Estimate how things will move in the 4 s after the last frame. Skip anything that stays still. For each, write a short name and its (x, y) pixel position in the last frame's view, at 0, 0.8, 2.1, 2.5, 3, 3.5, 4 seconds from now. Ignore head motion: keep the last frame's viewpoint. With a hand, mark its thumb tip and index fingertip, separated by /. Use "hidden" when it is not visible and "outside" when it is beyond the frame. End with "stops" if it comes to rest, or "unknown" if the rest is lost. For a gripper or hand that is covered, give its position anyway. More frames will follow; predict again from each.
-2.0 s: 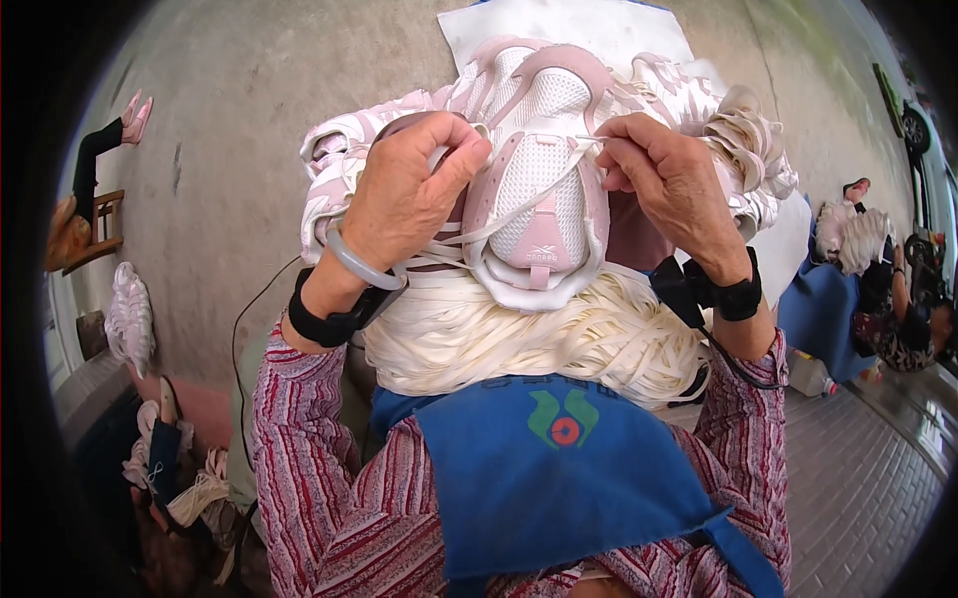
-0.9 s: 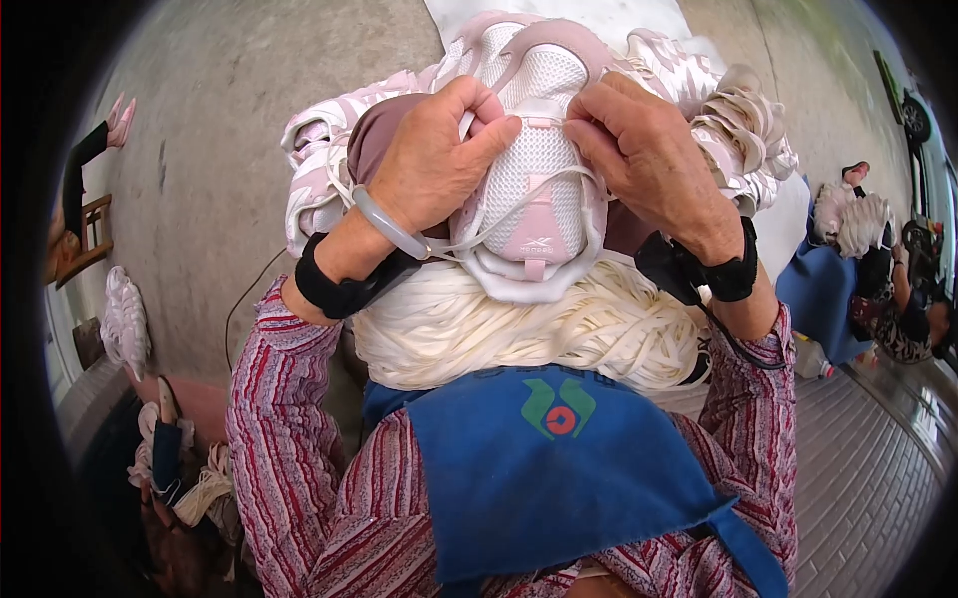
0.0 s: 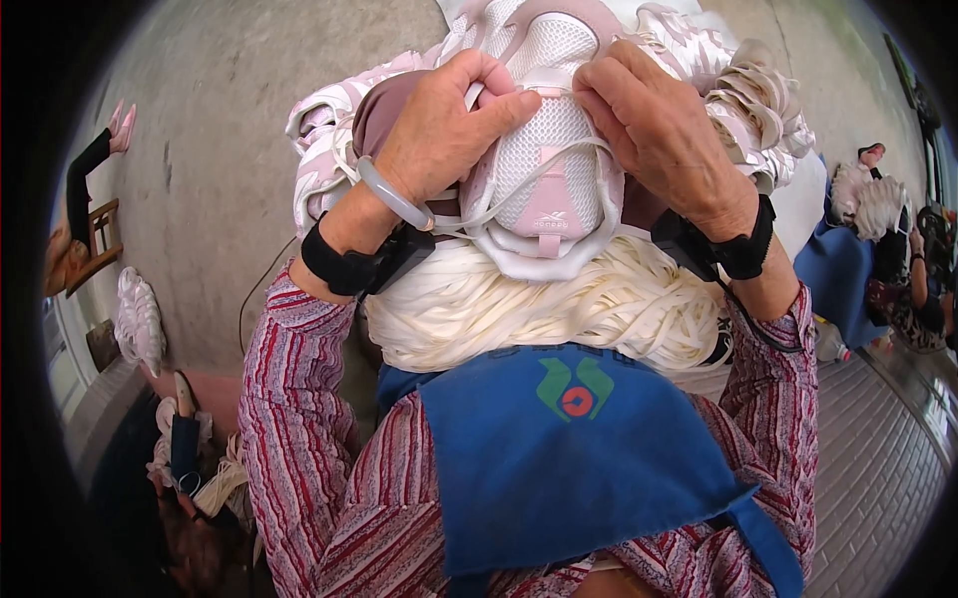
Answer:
left hand: (538, 98)/(511, 102) (530, 95)/(508, 102) (547, 103)/(544, 84) (556, 99)/(549, 85) (553, 99)/(546, 88) (554, 96)/(548, 85) (550, 99)/(542, 90)

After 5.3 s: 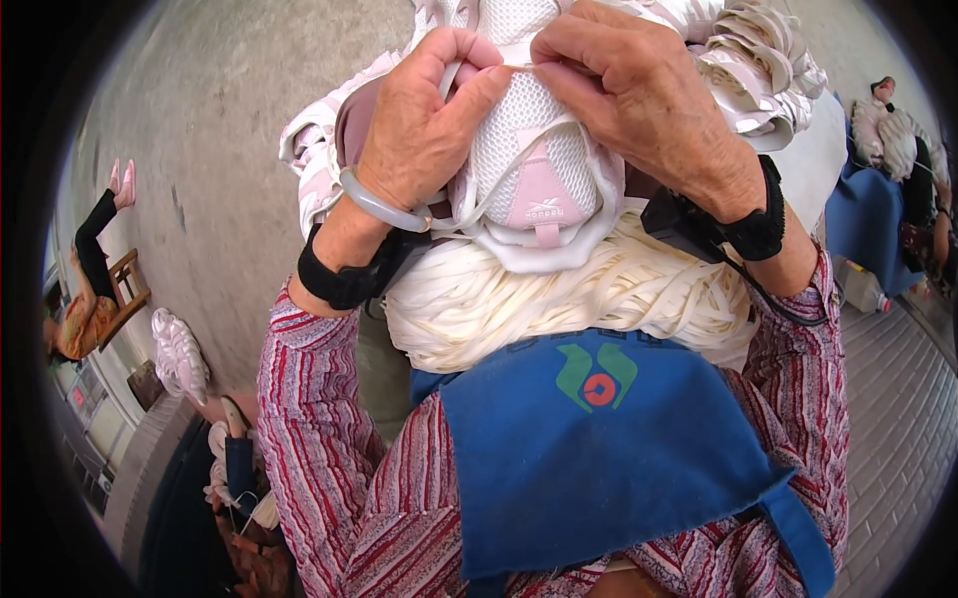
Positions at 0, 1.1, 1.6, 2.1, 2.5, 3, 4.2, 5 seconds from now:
pink and white mesh shoe upper: (534, 114) (528, 113) (528, 116) (524, 112) (516, 119) (532, 116) (504, 115) (522, 109)
flat white shoelace: (542, 132) (538, 129) (538, 130) (538, 131) (527, 134) (527, 152) (431, 83) (436, 154)
left hand: (506, 74)/(496, 70) (503, 74)/(494, 69) (503, 94)/(487, 70) (491, 91)/(476, 78) (482, 86)/(473, 69) (493, 94)/(486, 73) (414, 96)/(403, 74) (346, 86)/(370, 55)
right hand: (554, 70)/(568, 58) (551, 56)/(555, 53) (550, 60)/(540, 48) (544, 72)/(540, 52) (531, 76)/(541, 66) (547, 97)/(551, 64) (476, 86)/(473, 64) (445, 245)/(453, 266)

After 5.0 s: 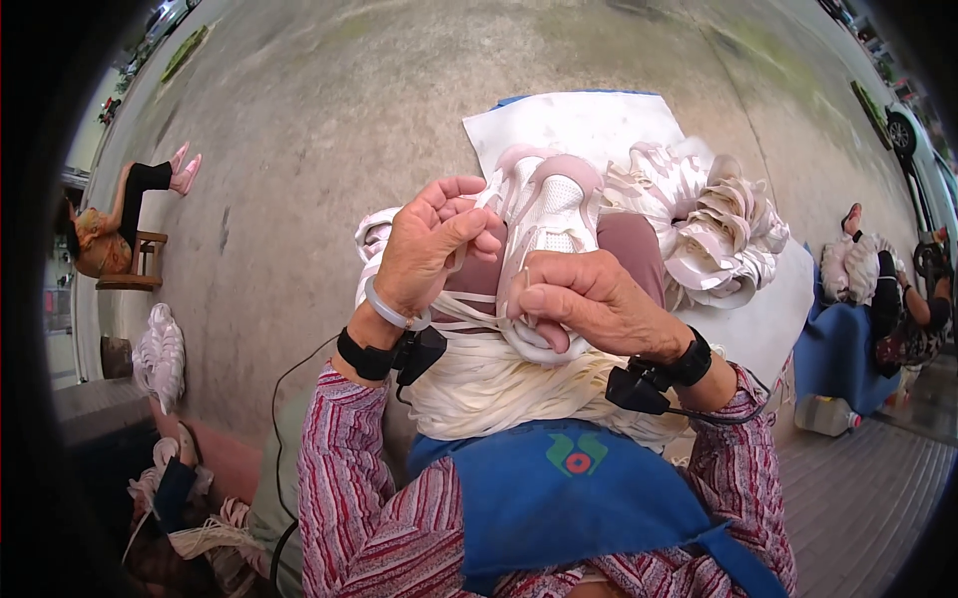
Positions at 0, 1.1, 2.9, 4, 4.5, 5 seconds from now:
flat white shoelace: (518, 262) (539, 241) (405, 272) (579, 261) (610, 284) (545, 229)
left hand: (475, 209)/(486, 196) (526, 252)/(530, 245) (65, 300)/(75, 284) (542, 250)/(554, 253) (131, 294)/(127, 277) (487, 233)/(488, 214)
right hand: (523, 297)/(517, 316) (544, 242)/(527, 234) (576, 278)/(587, 239) (660, 223)/(624, 222) (939, 299)/(940, 281) (580, 225)/(572, 206)

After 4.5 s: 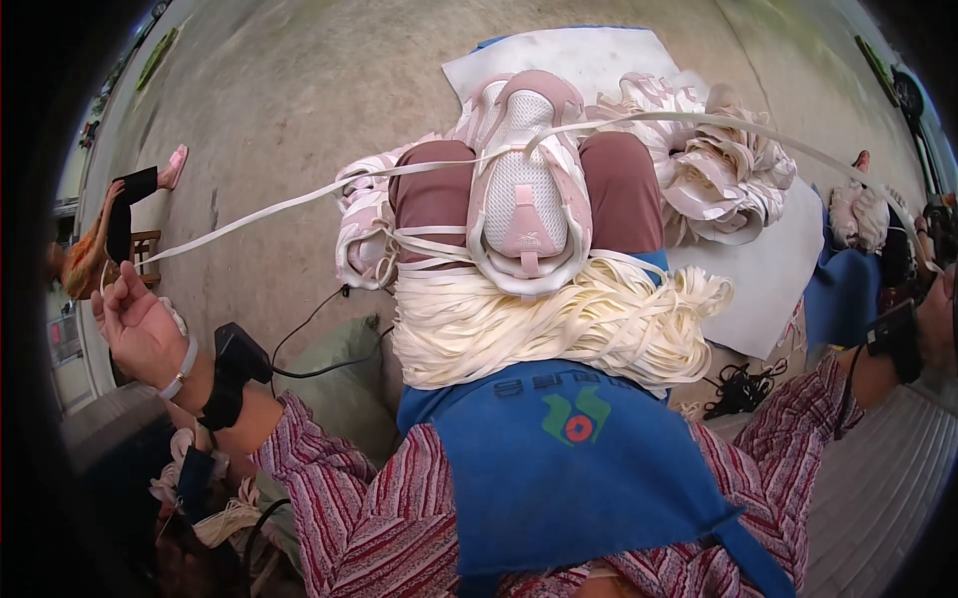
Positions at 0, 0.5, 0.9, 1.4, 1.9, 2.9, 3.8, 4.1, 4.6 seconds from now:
left hand: (110, 296)/(105, 281) (449, 163)/(451, 143) (482, 165)/(482, 148) (483, 164)/(484, 151) (478, 164)/(477, 158) (456, 180)/(465, 178) (475, 160)/(474, 160) (480, 150)/(476, 156) (496, 152)/(487, 157)

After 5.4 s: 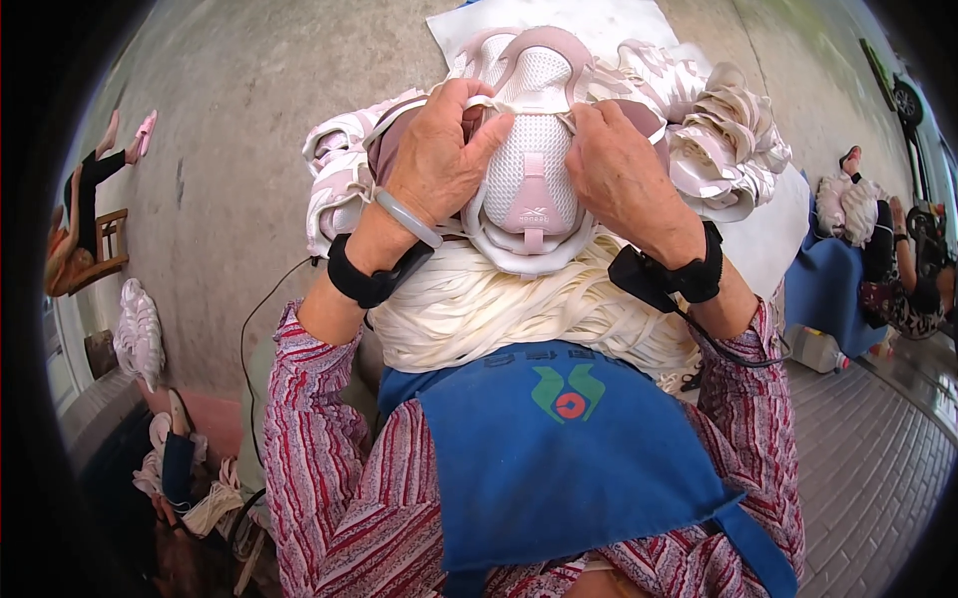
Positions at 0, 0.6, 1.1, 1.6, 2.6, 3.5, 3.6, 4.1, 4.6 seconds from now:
flat white shoelace: (533, 109) (538, 111) (542, 115) (543, 112) (556, 122) (520, 118) (531, 115) (498, 118) (500, 124)
left hand: (512, 122)/(485, 101) (548, 138)/(503, 97) (548, 129)/(507, 97) (536, 136)/(502, 102) (554, 148)/(534, 132) (495, 155)/(492, 113) (491, 154)/(495, 109) (469, 140)/(480, 103) (478, 146)/(503, 112)
right hand: (576, 152)/(583, 136) (578, 150)/(584, 138) (583, 141)/(580, 128) (578, 150)/(577, 128) (577, 146)/(573, 128) (493, 247)/(501, 233) (497, 219)/(505, 208) (513, 138)/(534, 130) (509, 136)/(532, 127)

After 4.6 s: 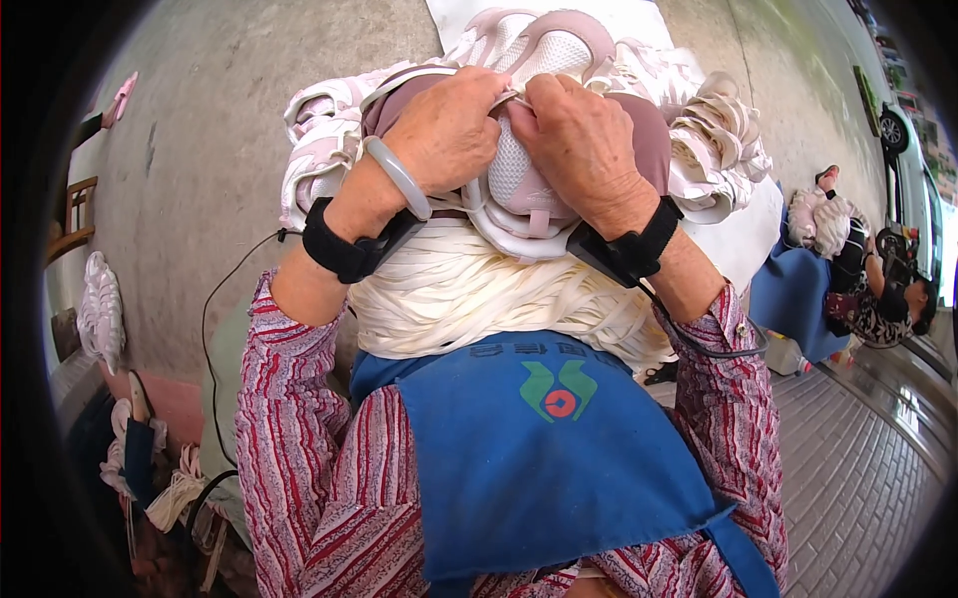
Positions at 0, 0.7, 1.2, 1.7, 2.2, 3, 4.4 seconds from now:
flat white shoelace: (506, 97) (499, 98) (503, 96) (504, 91) (492, 99) (502, 84) (645, 186)
left hand: (480, 117)/(509, 86) (492, 104)/(500, 88) (491, 100)/(498, 79) (487, 108)/(487, 86) (494, 110)/(499, 93) (524, 189)/(511, 104) (525, 173)/(512, 158)
right hand: (515, 110)/(539, 105) (523, 115)/(533, 109) (513, 109)/(528, 103) (521, 123)/(547, 126) (517, 113)/(534, 112) (537, 107)/(548, 104) (890, 430)/(869, 450)

